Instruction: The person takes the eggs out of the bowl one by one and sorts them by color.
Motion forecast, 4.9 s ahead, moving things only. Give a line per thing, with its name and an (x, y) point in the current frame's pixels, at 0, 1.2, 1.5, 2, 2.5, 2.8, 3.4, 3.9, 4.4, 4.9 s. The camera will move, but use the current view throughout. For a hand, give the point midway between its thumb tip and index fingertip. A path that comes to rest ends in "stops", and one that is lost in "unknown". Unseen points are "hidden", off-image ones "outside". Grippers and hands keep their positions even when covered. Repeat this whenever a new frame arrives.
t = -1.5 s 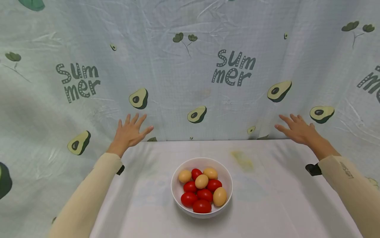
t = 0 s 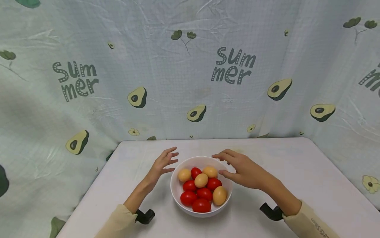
tan egg: (201, 180) (201, 181) (201, 181) (201, 180) (207, 169) (216, 163) (238, 150) (244, 155) (245, 162) (243, 165)
left hand: (172, 151) (184, 161) (183, 160) unknown
right hand: (214, 166) (198, 181) (198, 182) (198, 181) (205, 172) (212, 165) (233, 150) (238, 153) (240, 162) (238, 165)

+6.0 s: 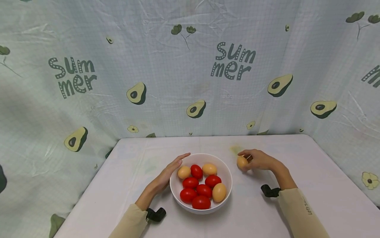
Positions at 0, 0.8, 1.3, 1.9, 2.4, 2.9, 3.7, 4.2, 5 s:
tan egg: (184, 173) (184, 173) (184, 173) (184, 173) (184, 173) (184, 173) (185, 173) (187, 171) (200, 159)
right hand: (237, 163) (236, 150) (221, 153) (203, 165) (188, 165) (183, 169) (182, 172) (184, 171) (198, 161)

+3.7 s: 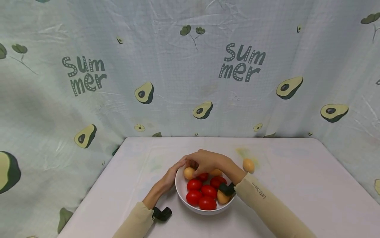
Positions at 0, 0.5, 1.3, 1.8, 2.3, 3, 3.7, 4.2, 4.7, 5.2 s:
tan egg: (189, 173) (191, 172) (206, 161) (231, 154) (249, 151) (264, 155) (264, 163) stops
right hand: (186, 173) (189, 171) (204, 163) (227, 156) (245, 153) (257, 150) (259, 163) stops

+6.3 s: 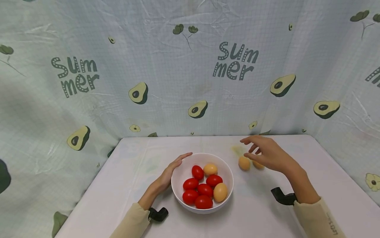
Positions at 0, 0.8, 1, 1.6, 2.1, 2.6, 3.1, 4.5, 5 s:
tan egg: (210, 169) (210, 169) (210, 169) (210, 169) (210, 169) (211, 169) (212, 171) (211, 160) (219, 154)
right hand: (240, 150) (224, 158) (215, 160) (199, 159) (197, 164) (200, 172) (203, 172) (205, 163) (212, 158)

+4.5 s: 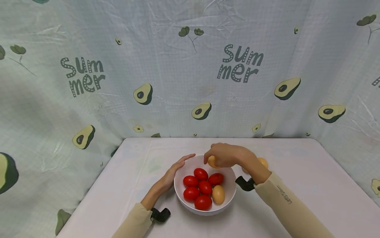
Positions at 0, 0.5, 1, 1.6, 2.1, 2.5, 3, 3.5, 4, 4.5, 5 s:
tan egg: (214, 161) (222, 156) (239, 153) (261, 152) (269, 154) (275, 157) (277, 161) stops
right hand: (208, 165) (215, 160) (232, 158) (253, 157) (262, 156) (267, 158) (270, 161) (269, 163) (270, 163) stops

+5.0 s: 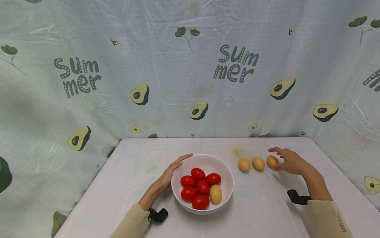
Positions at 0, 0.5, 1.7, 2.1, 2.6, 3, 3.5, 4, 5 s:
tan egg: (216, 194) (216, 194) (216, 194) (216, 194) (216, 194) (216, 194) (215, 194) (216, 195) (216, 173)
right hand: (267, 160) (264, 154) (242, 152) (229, 156) (207, 166) (204, 186) (209, 195) (212, 199) (209, 177)

